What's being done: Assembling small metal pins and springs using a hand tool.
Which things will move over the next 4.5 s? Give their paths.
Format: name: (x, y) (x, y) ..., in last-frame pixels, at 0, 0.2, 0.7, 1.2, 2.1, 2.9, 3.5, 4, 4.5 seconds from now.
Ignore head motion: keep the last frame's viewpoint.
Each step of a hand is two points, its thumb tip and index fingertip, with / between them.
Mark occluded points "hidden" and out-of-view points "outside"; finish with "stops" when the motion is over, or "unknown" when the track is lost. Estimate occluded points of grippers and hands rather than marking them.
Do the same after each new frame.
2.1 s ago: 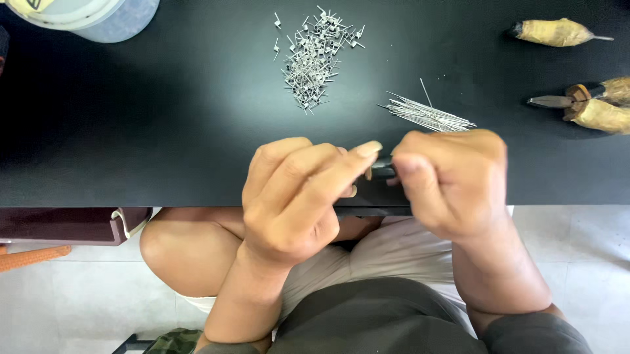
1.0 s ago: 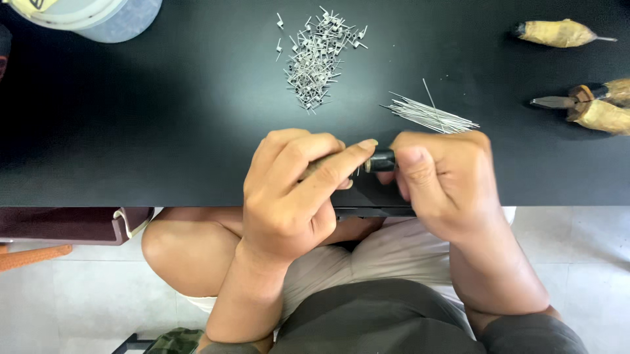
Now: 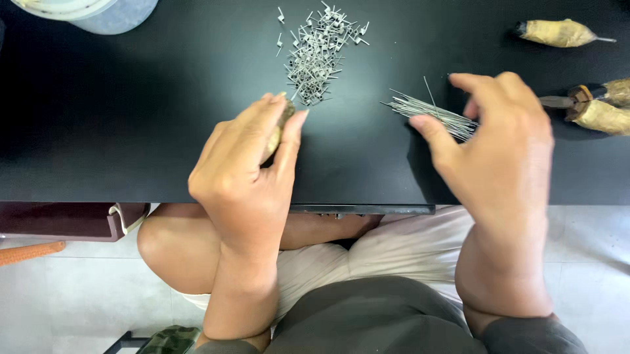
wooden-handled mandrel tool: (279, 128) (278, 124) (330, 174) (336, 195) (336, 163) (348, 177) (341, 178) (333, 174) (332, 171)
black cylindrical winding tool: (439, 130) (457, 125) (453, 153) (439, 154) (413, 155) (380, 175) (395, 172) (390, 168) (388, 166)
thin metal spring wire: hidden hidden (390, 143) (367, 207) (358, 112) (358, 178) (367, 194) (363, 184) (364, 178)
left hand: (295, 108)/(283, 105) (282, 115)/(285, 97) (335, 170)/(358, 131) (341, 202)/(373, 150) (332, 152)/(356, 138) (348, 179)/(367, 160) (339, 168)/(383, 153) (334, 157)/(377, 151) (333, 159)/(378, 149)
right hand: (417, 120)/(453, 81) (421, 107)/(426, 112) (403, 135)/(398, 141) (402, 173)/(372, 201) (399, 170)/(409, 141) (382, 187)/(394, 177) (420, 176)/(398, 177) (421, 157)/(418, 199) (416, 146)/(421, 199)

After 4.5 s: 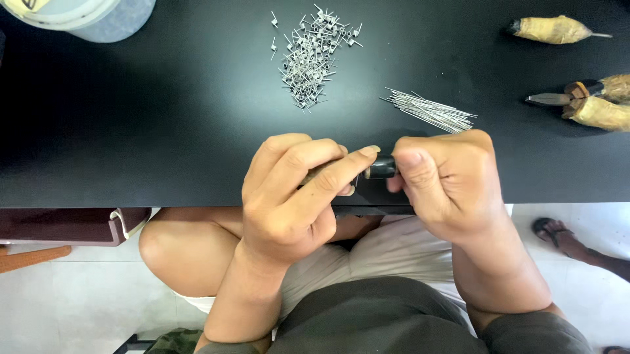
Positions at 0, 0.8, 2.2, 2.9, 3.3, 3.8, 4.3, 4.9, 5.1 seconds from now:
wooden-handled mandrel tool: (325, 173) (338, 163) (327, 173) (333, 196) (332, 166) (335, 173) (344, 175) (348, 173) (332, 178)
black cylindrical winding tool: (382, 167) (378, 157) (449, 164) (439, 199) (407, 158) (376, 168) (378, 168) (385, 168) (390, 172)
thin metal spring wire: (356, 180) (355, 165) hidden hidden hidden hidden hidden hidden hidden
thin metal spring wire: hidden hidden (385, 153) (364, 206) (347, 113) (352, 137) (367, 213) (361, 142) hidden
left hand: (325, 162)/(370, 150) (332, 164)/(340, 159) (331, 172)/(352, 129) (340, 204)/(366, 152) (323, 159)/(348, 140) (335, 169)/(354, 157) (333, 166)/(344, 167) (334, 168)/(347, 164) (339, 159)/(378, 155)
right hand: (408, 146)/(416, 199) (378, 164)/(375, 150) (393, 142)/(397, 154) (395, 185)/(370, 197) (386, 166)/(397, 140) (383, 162)/(374, 171) (393, 152)/(389, 163) (397, 174)/(395, 163) (418, 162)/(411, 200)

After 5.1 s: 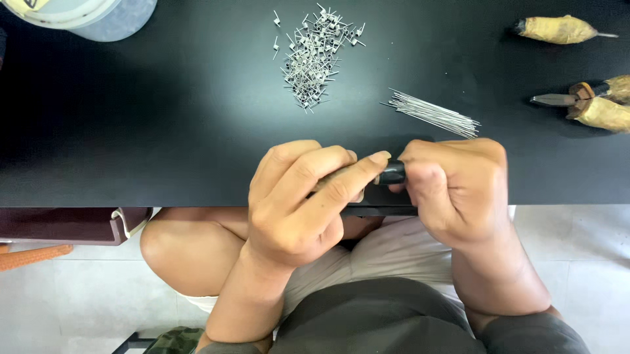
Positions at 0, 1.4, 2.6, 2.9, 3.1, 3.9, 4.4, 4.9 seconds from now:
wooden-handled mandrel tool: (333, 179) (350, 168) (301, 145) (328, 193) (334, 201) (332, 175) (333, 170) (348, 184)
black cylindrical winding tool: (392, 173) (384, 164) (456, 128) (432, 200) (430, 190) (422, 156) (391, 158) (378, 180)
thin metal spring wire: hidden hidden hidden (371, 203) (362, 216) (355, 118) (348, 123) (362, 199)
left hand: (340, 160)/(380, 156) (341, 157)/(342, 179) (304, 142)/(316, 105) (330, 195)/(359, 142) (340, 204)/(371, 151) (317, 168)/(349, 150) (323, 160)/(349, 147) (344, 189)/(364, 162)
right hand: (420, 162)/(413, 201) (402, 149)/(411, 187) (421, 103)/(424, 111) (377, 195)/(381, 199) (375, 199)/(369, 207) (406, 168)/(404, 145) (396, 152)/(391, 156) (387, 189)/(392, 175)

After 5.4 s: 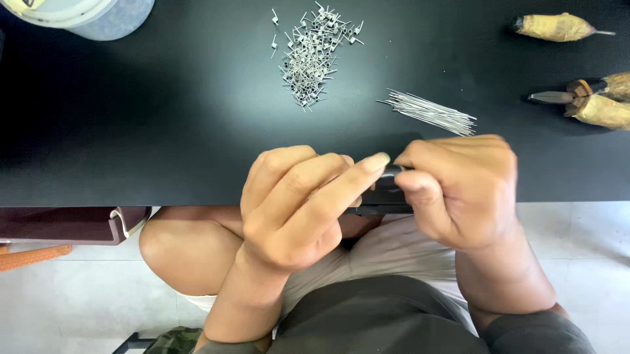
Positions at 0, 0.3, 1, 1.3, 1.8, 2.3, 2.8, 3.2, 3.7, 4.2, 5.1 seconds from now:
wooden-handled mandrel tool: (346, 175) (345, 172) (350, 175) (341, 170) (319, 164) (316, 152) (320, 155) (325, 174) (277, 123) (334, 188) (343, 179)
black cylindrical winding tool: (390, 175) (380, 168) (383, 169) (376, 161) (382, 160) (390, 140) (430, 132) (454, 127) (454, 118) (447, 186) (443, 137)
thin metal spring wire: (361, 196) (360, 196) (359, 175) (355, 177) (354, 170) (345, 143) (344, 148) (345, 172) hidden hidden hidden
thin metal spring wire: hidden hidden hidden hidden hidden hidden hidden hidden hidden (374, 187) (368, 123)
left hand: (347, 174)/(376, 161) (329, 166)/(351, 165) (319, 158)/(366, 145) (315, 149)/(359, 152) (315, 149)/(364, 141) (325, 162)/(307, 133) (323, 160)/(309, 141) (317, 168)/(302, 206) (286, 114)/(279, 108) (337, 183)/(372, 164) (340, 174)/(367, 152)
right hand: (412, 177)/(414, 190) (399, 170)/(394, 162) (409, 152)/(409, 191) (400, 137)/(391, 156) (371, 167)/(381, 145) (387, 142)/(362, 107) (410, 114)/(427, 91) (417, 106)/(421, 114) (424, 97)/(430, 111) (368, 187)/(387, 181) (421, 152)/(422, 121)

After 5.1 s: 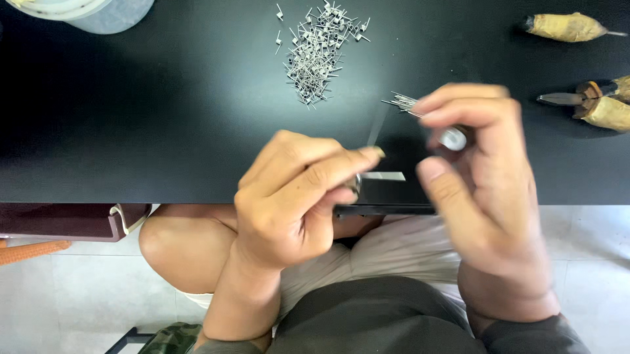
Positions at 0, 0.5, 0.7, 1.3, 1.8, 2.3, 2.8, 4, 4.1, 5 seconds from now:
wooden-handled mandrel tool: (349, 183) (340, 177) (347, 182) (342, 179) (334, 175) (327, 174) (325, 170) (287, 150) (307, 158) (341, 200)
black cylindrical winding tool: (452, 141) (385, 172) (381, 178) (398, 168) (397, 167) (395, 164) (394, 161) (462, 128) hidden hidden
thin metal spring wire: (376, 126) (361, 141) (359, 182) (369, 191) (366, 185) (363, 180) (364, 174) hidden hidden hidden
left hand: (347, 178)/(374, 155) (338, 171)/(358, 159) (346, 184)/(365, 160) (336, 164)/(380, 154) (331, 162)/(379, 153) (327, 160)/(377, 151) (327, 158)/(375, 146) (300, 140)/(305, 104) (319, 157)/(324, 121) (346, 216)/(370, 168)
right hand: (429, 155)/(431, 124) (403, 165)/(393, 183) (386, 188)/(395, 180) (392, 199)/(385, 136) (379, 207)/(397, 142) (373, 204)/(395, 132) (380, 179)/(395, 138) (430, 103)/(436, 112) (432, 105)/(435, 115) (419, 180)/(379, 198)

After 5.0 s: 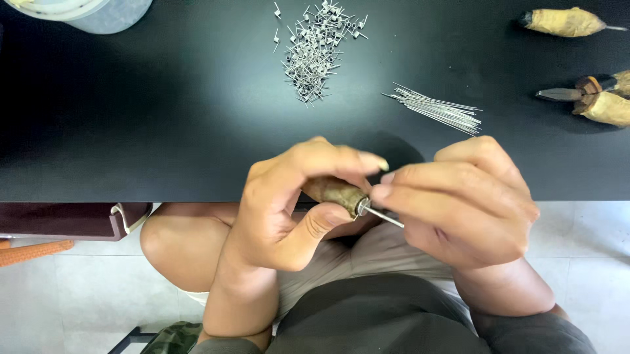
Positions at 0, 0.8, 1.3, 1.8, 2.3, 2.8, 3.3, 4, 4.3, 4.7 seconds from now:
wooden-handled mandrel tool: (338, 195) (343, 178) (354, 176) (352, 173) (353, 174) (351, 173) (352, 167) (293, 126) (272, 120) (311, 155)
black cylindrical winding tool: hidden (372, 177) (385, 171) (385, 167) (386, 166) (387, 167) (392, 162) (446, 133) (460, 126) (458, 127)
thin metal spring wire: (368, 202) (364, 139) (358, 151) (358, 142) (361, 148) (361, 155) (371, 161) hidden hidden hidden
left hand: (342, 210)/(367, 163) (340, 177)/(362, 160) (341, 167)/(351, 171) (336, 163)/(351, 165) (331, 158)/(352, 164) (328, 158)/(349, 163) (340, 166)/(350, 176) (311, 113)/(303, 110) (289, 106)/(274, 94) (317, 151)/(328, 114)
right hand: (417, 174)/(377, 193) (397, 171)/(380, 185) (407, 179)/(396, 167) (404, 174)/(394, 163) (405, 174)/(396, 163) (405, 173)/(395, 166) (403, 165)/(394, 171) (415, 114)/(433, 89) (429, 104)/(436, 115) (418, 106)/(415, 118)

